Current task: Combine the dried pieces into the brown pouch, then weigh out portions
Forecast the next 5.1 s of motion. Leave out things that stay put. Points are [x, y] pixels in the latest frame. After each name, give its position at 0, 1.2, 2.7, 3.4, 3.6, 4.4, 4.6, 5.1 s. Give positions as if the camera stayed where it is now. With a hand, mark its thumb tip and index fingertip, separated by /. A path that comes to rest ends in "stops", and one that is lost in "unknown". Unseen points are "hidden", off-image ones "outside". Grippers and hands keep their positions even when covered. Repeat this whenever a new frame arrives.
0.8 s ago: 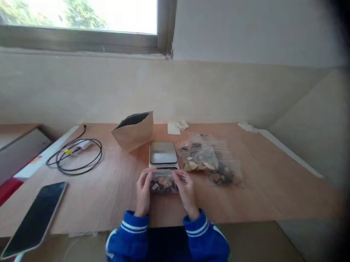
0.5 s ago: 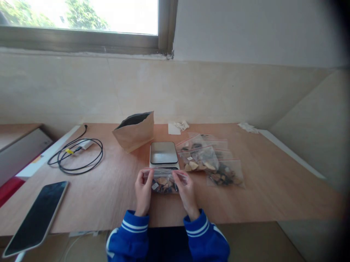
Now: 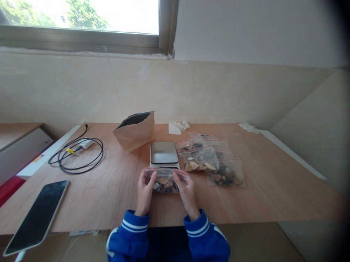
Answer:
clear zip bag of dried pieces: [164, 182] [166, 183] [166, 186] [167, 188] [168, 187] [169, 185] [200, 173] [204, 172]
left hand: [156, 174]/[155, 171] [162, 177]/[163, 175] [165, 178]/[166, 178] [165, 179]/[166, 182] [164, 177]/[166, 179] [148, 173]/[161, 175] [149, 176]/[165, 177] [154, 179]/[167, 187]
right hand: [175, 174]/[173, 171] [176, 174]/[174, 173] [171, 179]/[167, 178] [170, 179]/[168, 183] [175, 176]/[169, 180] [191, 172]/[185, 178] [221, 160]/[214, 167] [200, 167]/[199, 158]

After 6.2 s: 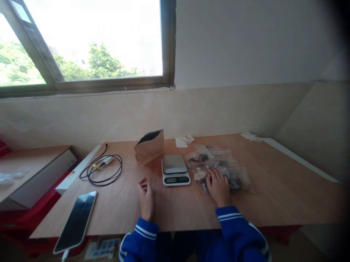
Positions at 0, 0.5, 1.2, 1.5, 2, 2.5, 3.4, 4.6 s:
clear zip bag of dried pieces: [218, 180] [218, 180] [218, 180] [218, 180] [213, 180] [183, 191] [195, 194] [164, 184]
brown paper pouch: [150, 148] [150, 148] [148, 149] [153, 155] [153, 155] [162, 168] [147, 151] [151, 159]
left hand: [149, 181]/[146, 178] [143, 160]/[139, 155] [139, 169]/[133, 162] [140, 188]/[135, 180] [144, 192]/[144, 189] [147, 184]/[151, 168] [140, 165]/[134, 162] [169, 187]/[172, 191]
right hand: [210, 176]/[208, 169] [210, 175]/[209, 170] [210, 175]/[208, 169] [210, 177]/[208, 170] [210, 176]/[208, 173] [190, 187]/[186, 186] [199, 188]/[196, 189] [171, 191]/[171, 196]

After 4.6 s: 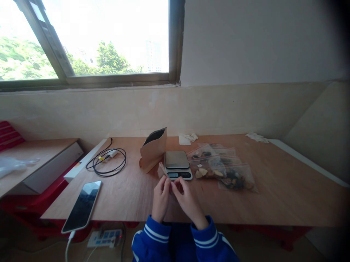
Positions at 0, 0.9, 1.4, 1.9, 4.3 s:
clear zip bag of dried pieces: [166, 177] [179, 185] [166, 177] [157, 171] [161, 178]
left hand: [170, 180]/[172, 184] [160, 178]/[166, 187] unknown
right hand: [172, 183]/[172, 188] [195, 176]/[193, 187] [191, 175]/[185, 187] [160, 170]/[154, 163] [160, 183]/[157, 174]

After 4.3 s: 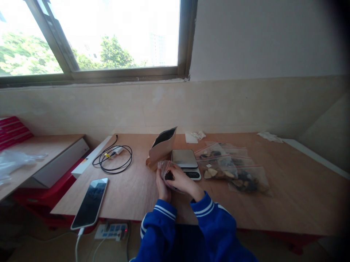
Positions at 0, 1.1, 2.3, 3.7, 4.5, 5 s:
handful of dark dried pieces: [170, 175] [167, 174] hidden [161, 134] [158, 131] hidden
left hand: [160, 170]/[166, 166] [159, 171]/[164, 166] [155, 173]/[159, 167] stops

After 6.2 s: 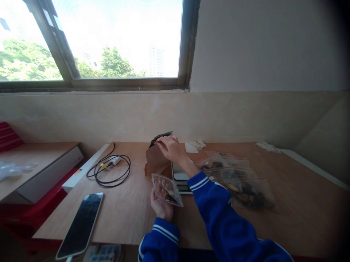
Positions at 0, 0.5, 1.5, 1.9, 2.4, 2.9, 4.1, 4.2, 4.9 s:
clear zip bag of dried pieces: [166, 190] [161, 192] [160, 186] [160, 186] [160, 188] [160, 189] [162, 180] [162, 181] [170, 173]
small dark dried strip: hidden hidden hidden [171, 144] [154, 126] hidden hidden hidden hidden
left hand: [156, 188]/[158, 180] [152, 191]/[155, 182] [151, 192]/[151, 179] [151, 193]/[151, 180] [152, 191]/[152, 180] [153, 191]/[152, 180] [160, 182]/[162, 175] [160, 182]/[163, 175] [170, 184]/[168, 179]
right hand: [158, 144]/[156, 144] [164, 140]/[162, 134] [162, 180]/[159, 177] [173, 145]/[172, 144] [156, 128]/[155, 126] [157, 135]/[155, 134] [169, 180]/[163, 182] [169, 184]/[163, 185] [171, 180]/[167, 172]

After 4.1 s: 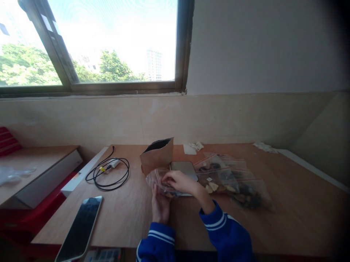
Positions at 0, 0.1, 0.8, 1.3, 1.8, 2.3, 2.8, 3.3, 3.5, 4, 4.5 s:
clear zip bag of dried pieces: [160, 183] [160, 183] [168, 176] [168, 178] [168, 176] [168, 176] [169, 177] [164, 177] [162, 178] [160, 177] [164, 181]
small bunch of dried pieces: hidden hidden hidden hidden hidden hidden hidden hidden hidden [171, 179] [173, 172]
left hand: [158, 185]/[160, 177] [158, 184]/[162, 177] [168, 186]/[167, 181] [168, 192]/[167, 182] [170, 188]/[167, 180] [168, 188]/[167, 180] [170, 188]/[168, 180] [166, 188]/[164, 180] stops
right hand: [167, 182]/[161, 184] [167, 187]/[162, 187] [169, 183]/[165, 174] [168, 188]/[165, 180] [172, 174]/[168, 175] [171, 179]/[169, 176] [172, 185]/[168, 178] [170, 181]/[166, 178] [171, 180]/[167, 178] [170, 174]/[167, 176] [172, 164]/[172, 166]

